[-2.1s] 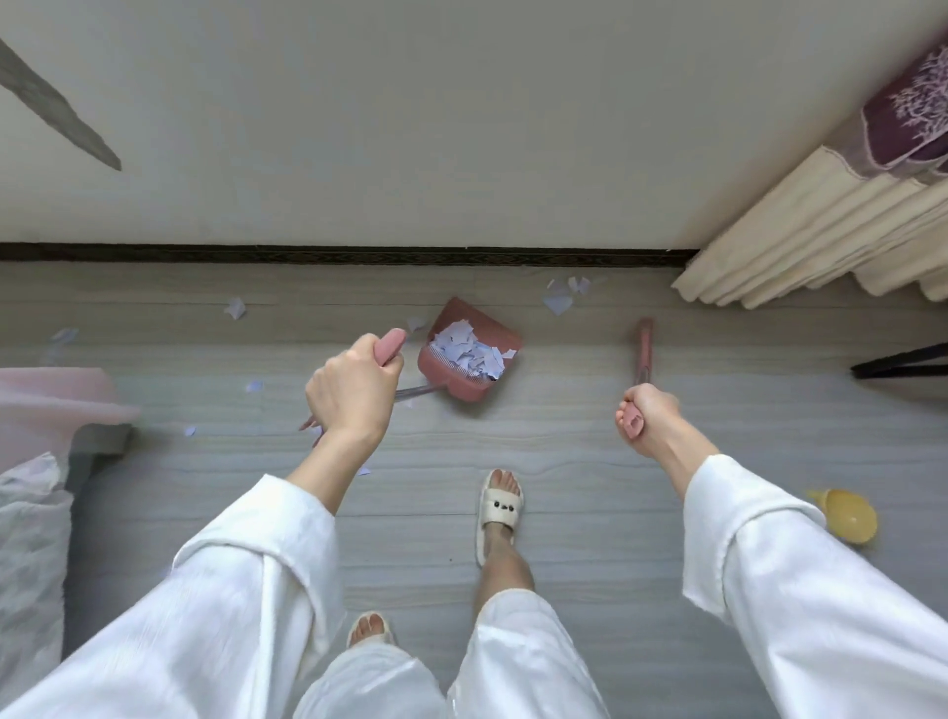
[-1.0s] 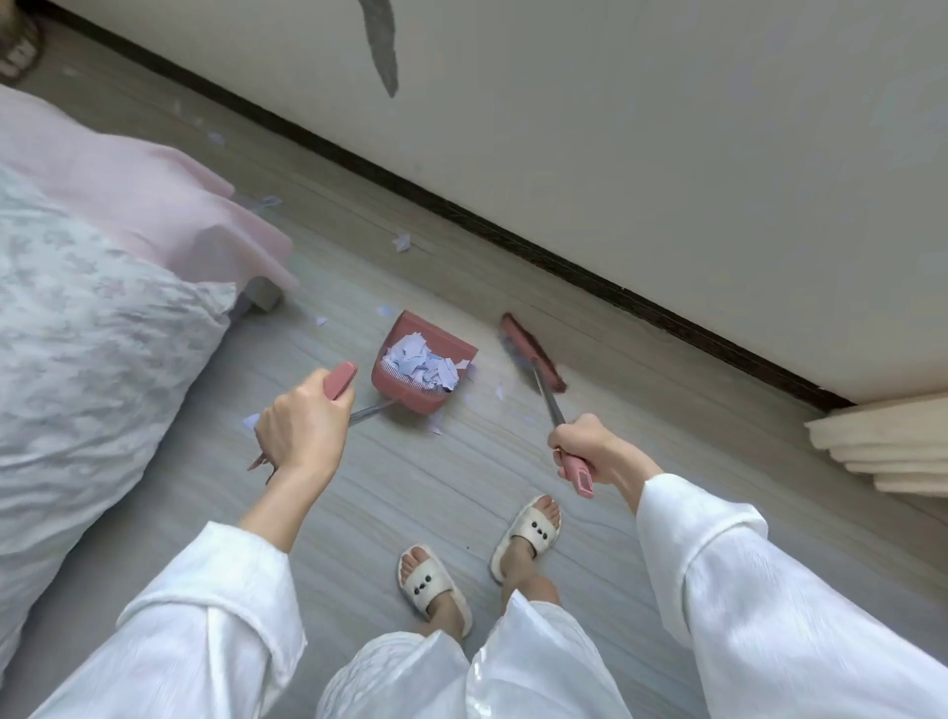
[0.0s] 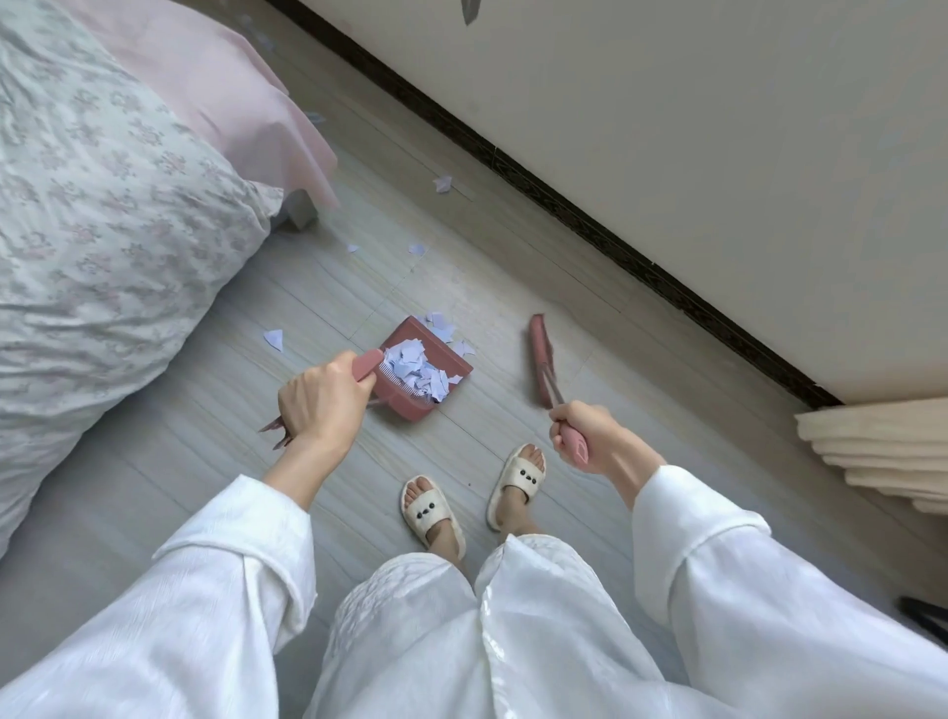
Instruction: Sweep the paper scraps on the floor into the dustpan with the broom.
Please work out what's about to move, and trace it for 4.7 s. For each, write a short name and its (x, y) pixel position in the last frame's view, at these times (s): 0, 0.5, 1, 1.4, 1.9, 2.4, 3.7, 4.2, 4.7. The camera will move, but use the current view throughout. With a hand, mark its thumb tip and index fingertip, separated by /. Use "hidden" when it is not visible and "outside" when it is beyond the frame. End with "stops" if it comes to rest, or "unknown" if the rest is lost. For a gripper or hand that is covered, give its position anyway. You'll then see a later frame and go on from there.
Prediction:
pink long-handled dustpan: (413, 381) (497, 359) (710, 346) (751, 348) (753, 345) (690, 344) (284, 467) (258, 442) (253, 444)
pink broom with metal shaft: (552, 388) (636, 355) (871, 419) (879, 399) (877, 387) (818, 337) (416, 375) (349, 391) (361, 370)
pile of pale lavender paper scraps: (416, 371) (502, 352) (714, 338) (755, 339) (756, 339) (693, 335) (288, 458) (264, 433) (259, 432)
left hand: (367, 366)/(348, 383) (474, 334)/(449, 349) (676, 334)/(656, 340) (730, 309)/(708, 316) (730, 308)/(714, 314) (662, 307)/(638, 317) (244, 452)/(216, 477) (220, 406)/(196, 418) (213, 420)/(191, 435)
right hand: (553, 422)/(556, 418) (652, 398)/(657, 400) (860, 451)/(875, 446) (881, 444)/(896, 441) (882, 428)/(895, 427) (854, 386)/(859, 387) (460, 407)/(463, 409) (396, 420)/(396, 422) (411, 397)/(413, 399)

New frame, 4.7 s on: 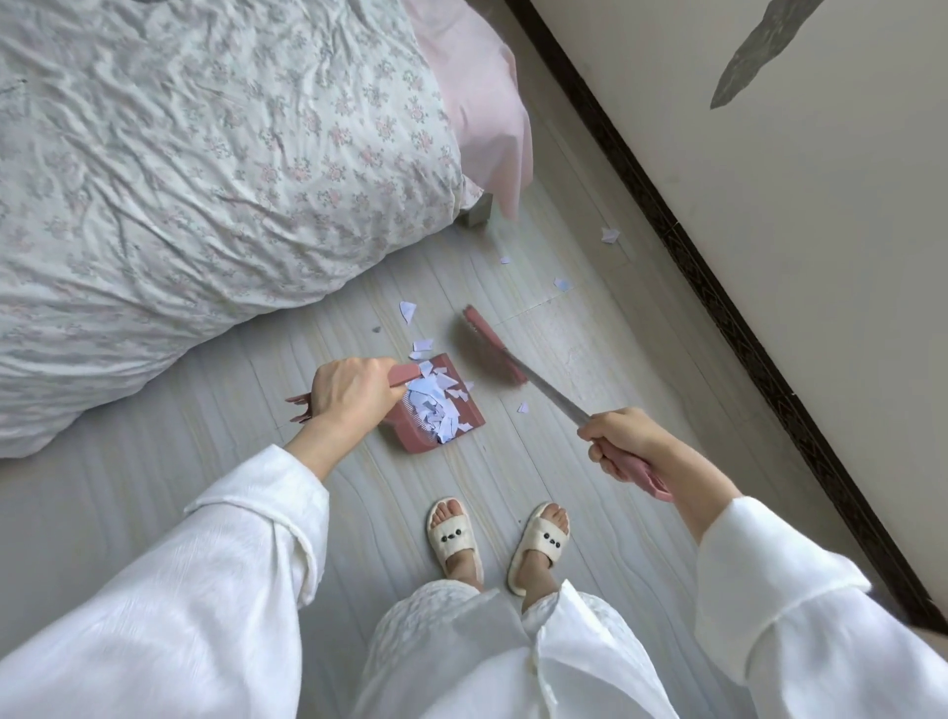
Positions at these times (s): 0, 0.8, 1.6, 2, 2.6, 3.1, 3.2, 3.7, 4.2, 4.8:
pink long-handled dustpan: (425, 412) (416, 437) (386, 438) (319, 441) (287, 439) (310, 441) (319, 437) (341, 435) (340, 433) (349, 427)
pink broom with metal shaft: (548, 391) (525, 412) (479, 388) (441, 340) (376, 395) (447, 385) (465, 394) (448, 386) (435, 385) (412, 368)
pile of pale lavender paper scraps: (434, 405) (427, 429) (396, 428) (320, 426) (289, 424) (320, 431) (332, 431) (353, 431) stops
left hand: (405, 377)/(382, 381) (396, 397)/(381, 397) (364, 398)/(343, 401) (272, 416)/(251, 438) (235, 389)/(226, 405) (289, 411)/(271, 427) (310, 412)/(295, 422) (330, 403)/(322, 406) (329, 400)/(315, 404) (347, 379)/(325, 385)
right hand: (586, 438)/(585, 439) (565, 461)/(571, 465) (527, 425)/(528, 429) (464, 369)/(461, 367) (443, 403)/(446, 412) (494, 424)/(496, 425) (506, 430)/(509, 435) (508, 423)/(515, 426) (481, 437)/(482, 437) (471, 375)/(473, 377)

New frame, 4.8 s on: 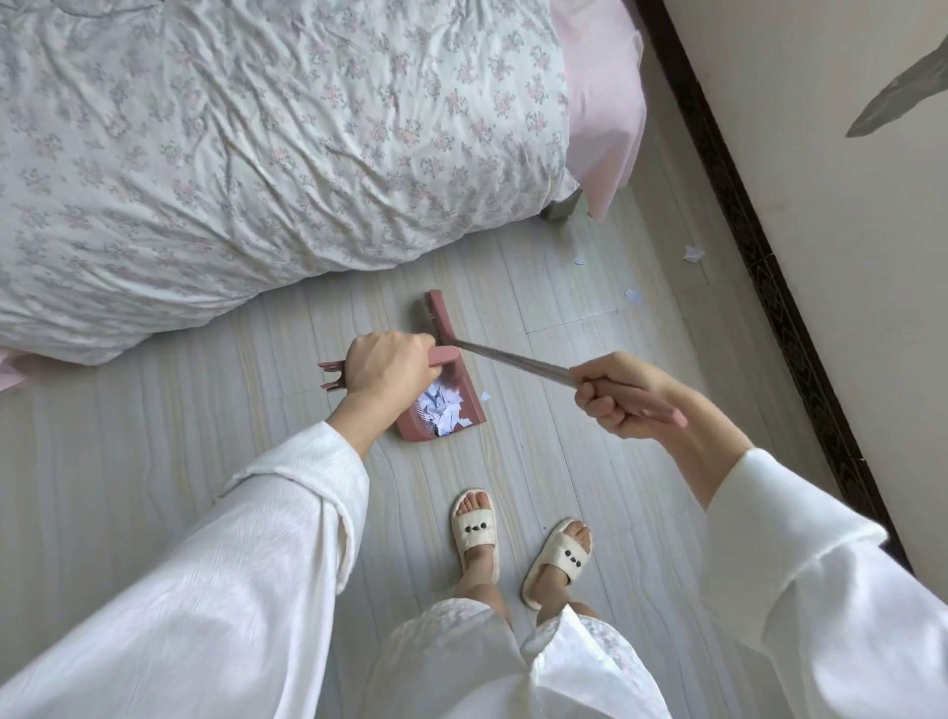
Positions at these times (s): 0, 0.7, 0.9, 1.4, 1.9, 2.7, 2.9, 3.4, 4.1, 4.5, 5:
pink long-handled dustpan: (431, 406) (436, 414) (438, 413) (444, 420) (442, 420) (506, 407) (582, 356) (767, 208) (711, 225) (630, 237) (608, 219)
pink broom with metal shaft: (512, 360) (534, 389) (552, 393) (544, 411) (565, 404) (632, 389) (744, 346) (935, 196) (800, 220) (756, 223) (729, 228)
pile of pale lavender paper scraps: (440, 406) (447, 416) (448, 415) (453, 419) (451, 414) (510, 399) (588, 351) (773, 204) (714, 220) (633, 232) (612, 216)
left hand: (438, 357)/(415, 359) (444, 369)/(424, 370) (448, 376)/(426, 373) (453, 398)/(430, 391) (432, 394)/(410, 391) (493, 357)/(465, 360) (562, 307)/(542, 309) (730, 182)/(707, 182) (674, 189)/(656, 196) (605, 195)/(586, 205) (590, 176)/(573, 182)
right hand: (573, 379)/(578, 382) (601, 426)/(610, 431) (594, 436)/(600, 443) (587, 443)/(594, 450) (607, 450)/(614, 456) (703, 436)/(703, 440) (798, 396)/(796, 402) (938, 244)/outside (818, 268)/(828, 259) (810, 267)/(814, 269) (751, 270)/(755, 269)

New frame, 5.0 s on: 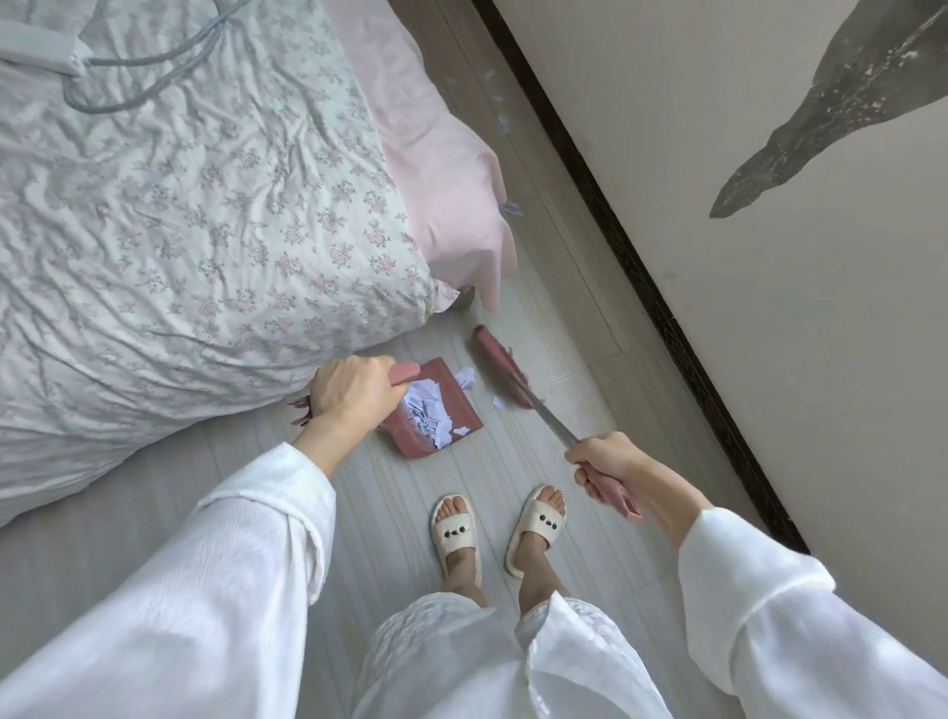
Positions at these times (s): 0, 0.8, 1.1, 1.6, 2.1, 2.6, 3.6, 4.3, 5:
pink long-handled dustpan: (424, 417) (410, 418) (402, 415) (406, 413) (403, 416) (400, 424) (509, 373) (416, 491) (288, 632)
pink broom with metal shaft: (547, 415) (531, 390) (523, 386) (494, 381) (488, 402) (494, 422) (632, 346) (480, 404) (347, 528)
pile of pale lavender paper scraps: (428, 412) (414, 413) (406, 414) (409, 412) (406, 414) (403, 422) (514, 367) (415, 483) (285, 622)
left hand: (397, 375)/(380, 383) (386, 382)/(367, 384) (381, 383)/(365, 381) (393, 377)/(370, 379) (388, 374)/(366, 379) (386, 383)/(368, 387) (467, 331)/(454, 331) (354, 493)/(345, 514) (210, 652)/(211, 670)
right hand: (572, 462)/(574, 462) (573, 434)/(574, 433) (555, 429)/(556, 429) (556, 414)/(553, 419) (534, 435)/(541, 436) (529, 464)/(532, 466) (662, 381)/(664, 380) (524, 408)/(529, 412) (401, 511)/(408, 514)

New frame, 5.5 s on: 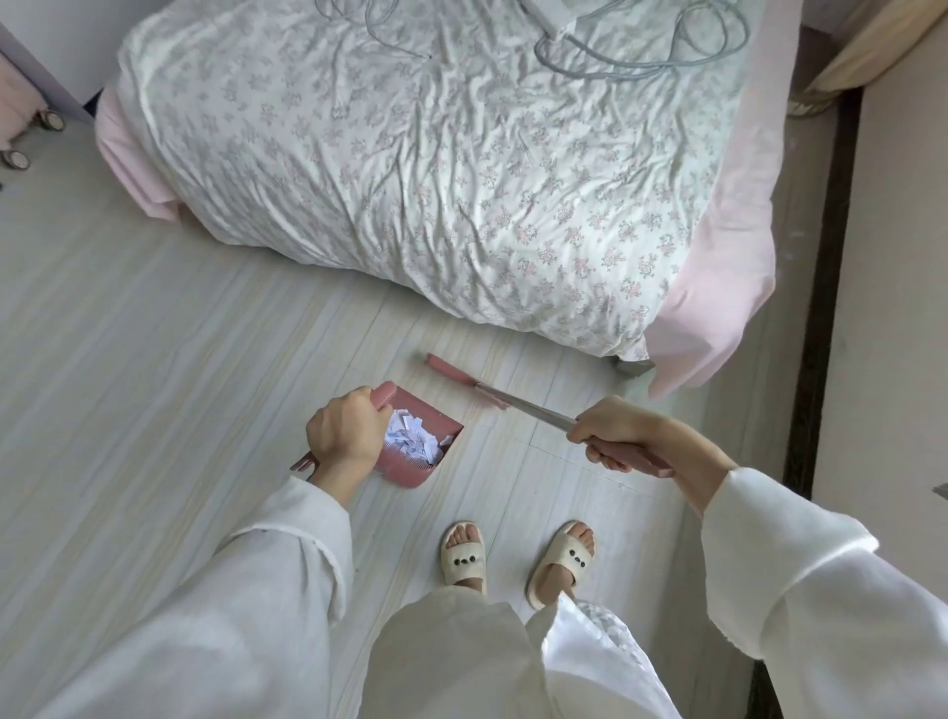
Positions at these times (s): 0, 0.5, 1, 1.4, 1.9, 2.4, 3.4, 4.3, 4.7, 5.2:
pink long-handled dustpan: (410, 443) (561, 451) (860, 493) outside outside outside outside outside outside outside
pink broom with metal shaft: (529, 408) (722, 474) outside outside outside outside outside outside outside outside
pile of pale lavender paper scraps: (413, 437) (568, 445) (866, 487) outside outside outside outside outside outside outside
left hand: (378, 402)/(364, 410) (562, 390)/(550, 388) (853, 389)/(829, 386) outside outside outside outside outside outside outside
right hand: (575, 439)/(581, 443) (764, 512)/(768, 514) outside outside outside outside outside outside outside outside

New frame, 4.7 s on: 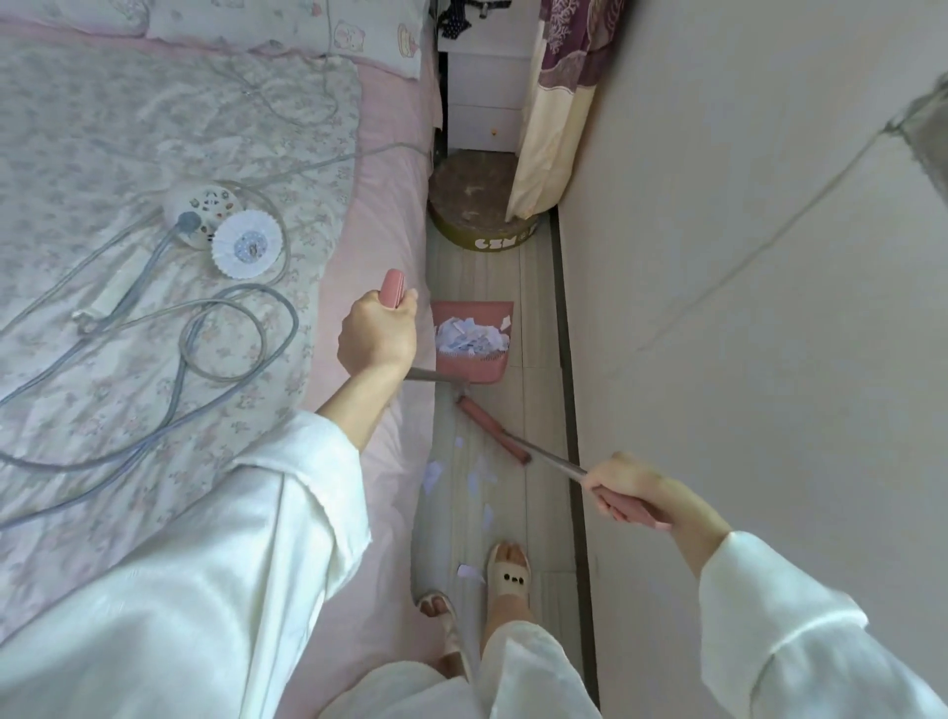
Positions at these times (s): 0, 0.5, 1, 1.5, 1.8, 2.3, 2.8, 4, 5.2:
pink long-handled dustpan: (471, 345) (510, 268) (501, 274) (484, 507) (502, 673) outside outside hidden outside
pink broom with metal shaft: (544, 457) (538, 353) (507, 400) (511, 636) outside outside outside outside outside
pile of pale lavender paper scraps: (471, 336) (509, 261) (501, 268) (484, 499) (502, 664) outside outside hidden outside
left hand: (408, 286)/(397, 313) (442, 244)/(433, 277) (447, 267)/(441, 301) (403, 483)/(389, 532) (408, 625)/(387, 676) outside outside unknown
right hand: (590, 487)/(597, 496) (555, 386)/(554, 392) (540, 444)/(544, 445) (556, 699)/(569, 703) outside outside outside outside unknown

